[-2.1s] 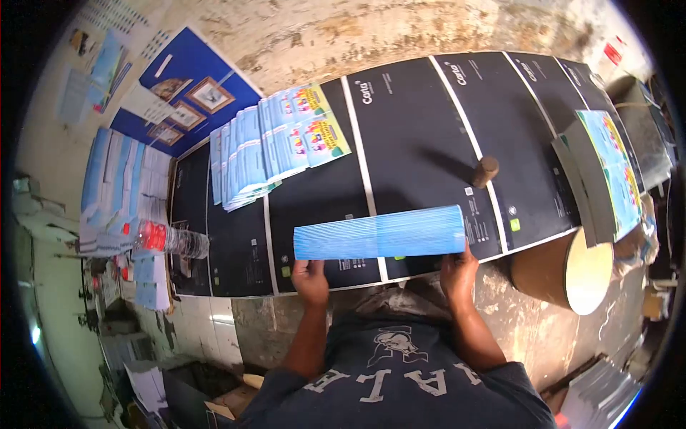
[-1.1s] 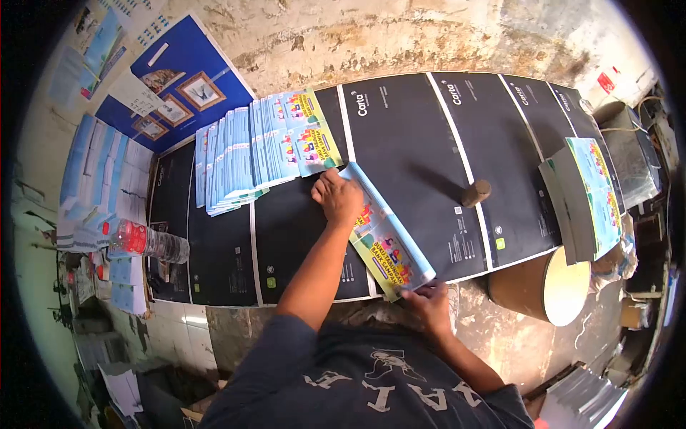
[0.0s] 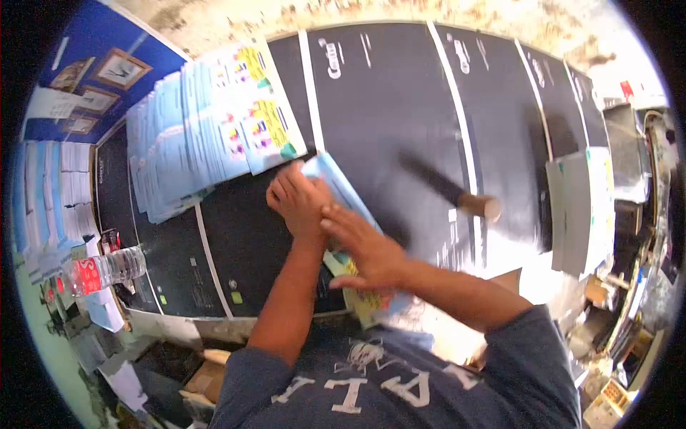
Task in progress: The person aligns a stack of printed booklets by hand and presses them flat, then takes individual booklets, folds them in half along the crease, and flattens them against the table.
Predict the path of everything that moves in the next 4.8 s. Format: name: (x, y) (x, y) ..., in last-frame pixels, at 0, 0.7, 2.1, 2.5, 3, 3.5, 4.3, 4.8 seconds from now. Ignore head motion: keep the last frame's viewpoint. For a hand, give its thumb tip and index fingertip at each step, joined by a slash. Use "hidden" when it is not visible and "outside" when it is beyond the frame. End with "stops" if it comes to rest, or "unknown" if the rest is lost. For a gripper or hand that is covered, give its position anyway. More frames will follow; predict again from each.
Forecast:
thick stack of blue printed booklets: (362, 220) (350, 248) (351, 288) (354, 286) stops
left hand: (317, 171)/(297, 158) (294, 185)/(276, 171) (349, 312)/(360, 274) (347, 310)/(359, 275) (347, 309)/(357, 275) (347, 309)/(356, 283) stops
right hand: (331, 274)/(324, 215) (372, 275)/(398, 239) (392, 308)/(424, 268) (393, 305)/(426, 265) (394, 306)/(423, 264) (395, 305)/(423, 265) (396, 305)/(430, 267) (394, 307)/(424, 265)

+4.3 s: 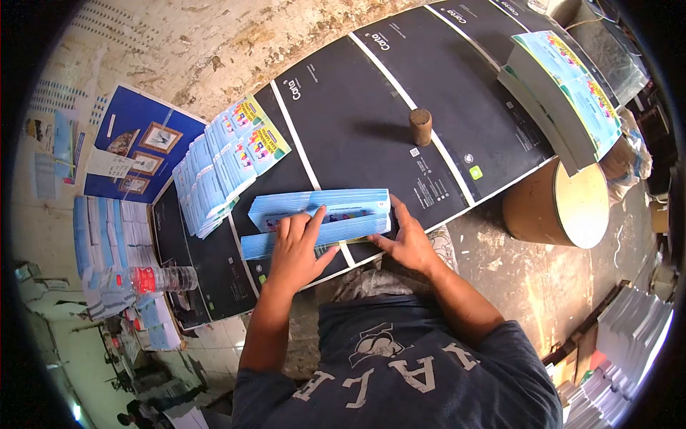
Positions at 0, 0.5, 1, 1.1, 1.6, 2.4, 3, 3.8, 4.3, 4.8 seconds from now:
thick stack of blue printed booklets: (326, 220) (327, 221) (328, 222) (328, 222) (326, 241) (328, 243) (328, 242) (330, 235) stops
left hand: (332, 247)/(322, 209) (333, 247)/(324, 213) (331, 246)/(325, 217) (331, 247)/(324, 217) (333, 267)/(321, 222) (336, 272)/(322, 220) (336, 270)/(322, 217) (337, 229)/(331, 202) (337, 231)/(330, 202) (337, 238)/(329, 205)
right hand: (373, 236)/(390, 189) (374, 239)/(389, 193) (373, 239)/(389, 193) (373, 239)/(390, 191) (387, 258)/(381, 211) (389, 259)/(382, 215) (386, 257)/(386, 209) (385, 256)/(391, 204) stops

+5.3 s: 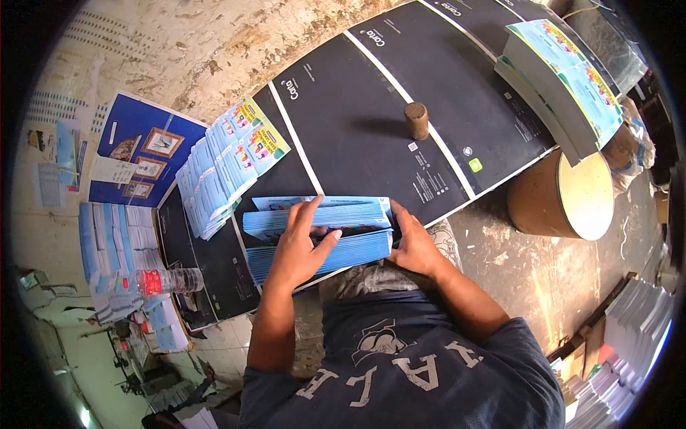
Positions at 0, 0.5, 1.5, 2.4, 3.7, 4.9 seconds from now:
thick stack of blue printed booklets: (327, 234) (330, 245) (314, 246) (332, 228) (501, 104) (489, 106)
thin bunch of blue and yellow booklets: hidden hidden (228, 198) (249, 199) (289, 211) (349, 93)
left hand: (335, 235)/(320, 198) (333, 236)/(324, 221) (222, 215)/(215, 208) (249, 219)/(244, 212) (284, 196)/(281, 190) (311, 229)/(302, 215)
right hand: (385, 251)/(390, 199) (380, 250)/(378, 208) (367, 228)/(358, 212) (382, 217)/(380, 204) (544, 131)/(568, 129) (371, 107)/(379, 101)

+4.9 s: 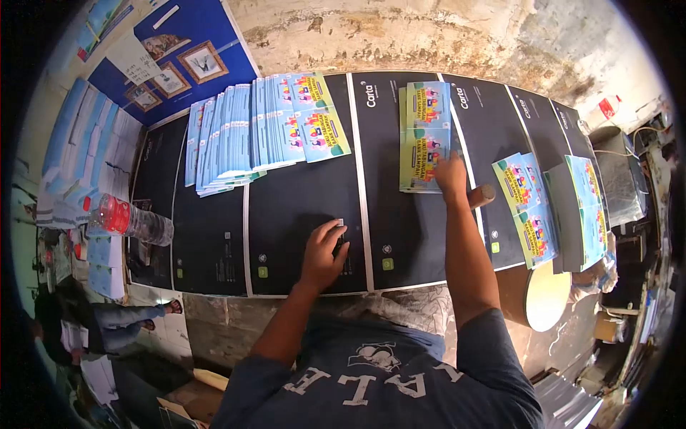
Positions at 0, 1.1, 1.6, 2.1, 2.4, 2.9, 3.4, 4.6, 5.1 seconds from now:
blue and yellow printed booklet: hidden (384, 229) (391, 221) (365, 218) (353, 209) (346, 211) (348, 211) (347, 211) (341, 217)
left hand: (347, 245)/(344, 228) (368, 240)/(362, 225) (362, 240)/(345, 204) (343, 216)/(333, 194) (344, 225)/(339, 202) (339, 230)/(332, 204) (334, 228)/(328, 205) (341, 245)/(329, 207) (340, 234)/(333, 207)
right hand: (440, 159)/(445, 156) (402, 247)/(400, 215) (408, 229)/(411, 213) (362, 219)/(374, 195) (355, 197)/(368, 181) (347, 200)/(363, 184) (344, 200)/(362, 183) (370, 148)/(386, 120) (354, 223)/(356, 209)

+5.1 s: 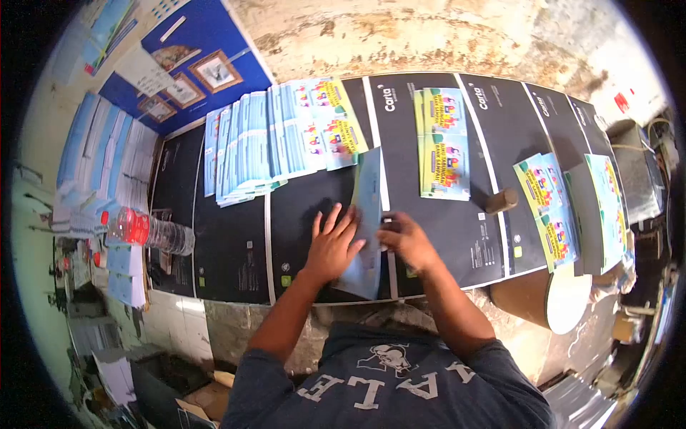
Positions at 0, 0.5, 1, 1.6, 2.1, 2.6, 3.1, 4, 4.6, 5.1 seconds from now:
blue and yellow printed booklet: (364, 225) (331, 122) stops
blue and yellow printed booklet: hidden hidden (431, 178) (416, 268) (436, 298) (431, 296) (390, 255) (371, 229) (374, 229) (380, 222)
left hand: (363, 242)/(355, 215) (319, 124)/(308, 107) (384, 189)/(390, 142) (386, 256)/(365, 217) (394, 275)/(385, 239) (392, 278)/(380, 240) (373, 238)/(357, 206) (363, 256)/(363, 215) (363, 270)/(364, 216) (363, 271)/(364, 213)
right hand: (378, 232)/(379, 217) (448, 152)/(479, 143) (455, 161)/(447, 150) (423, 244)/(425, 221) (426, 260)/(429, 239) (417, 264)/(425, 242) (391, 235)/(397, 217) (375, 209)/(390, 197) (379, 211)/(399, 190) (406, 207)/(427, 178)

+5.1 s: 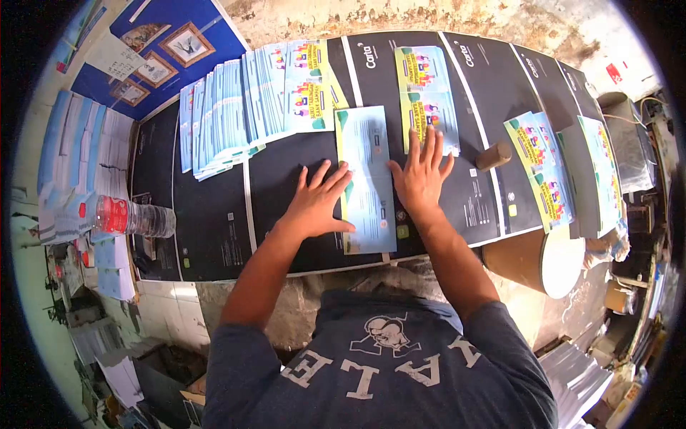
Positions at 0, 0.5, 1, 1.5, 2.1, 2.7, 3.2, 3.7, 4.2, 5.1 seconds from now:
blue and yellow printed booklet: (366, 178) (368, 174) (374, 185) (329, 69) (312, 90) stops
blue and yellow printed booklet: hidden hidden hidden hidden (409, 119) (412, 196) (416, 196) (420, 209) (437, 239) (428, 236)
left hand: (351, 235)/(348, 172) (352, 235)/(348, 172) (361, 234)/(361, 185) (314, 92)/(309, 84) (347, 123)/(347, 79) (388, 213)/(366, 167) (384, 215)/(367, 174) (380, 223)/(368, 186) (389, 253)/(391, 225) (389, 257)/(389, 221)
right hand: (392, 164)/(414, 131) (386, 100)/(409, 65) (384, 232)/(411, 193) (411, 111)/(445, 96) (433, 102)/(426, 91) (417, 197)/(420, 174) (412, 207)/(417, 185) (434, 193)/(439, 170) (472, 197)/(473, 182) (458, 172)/(461, 168)

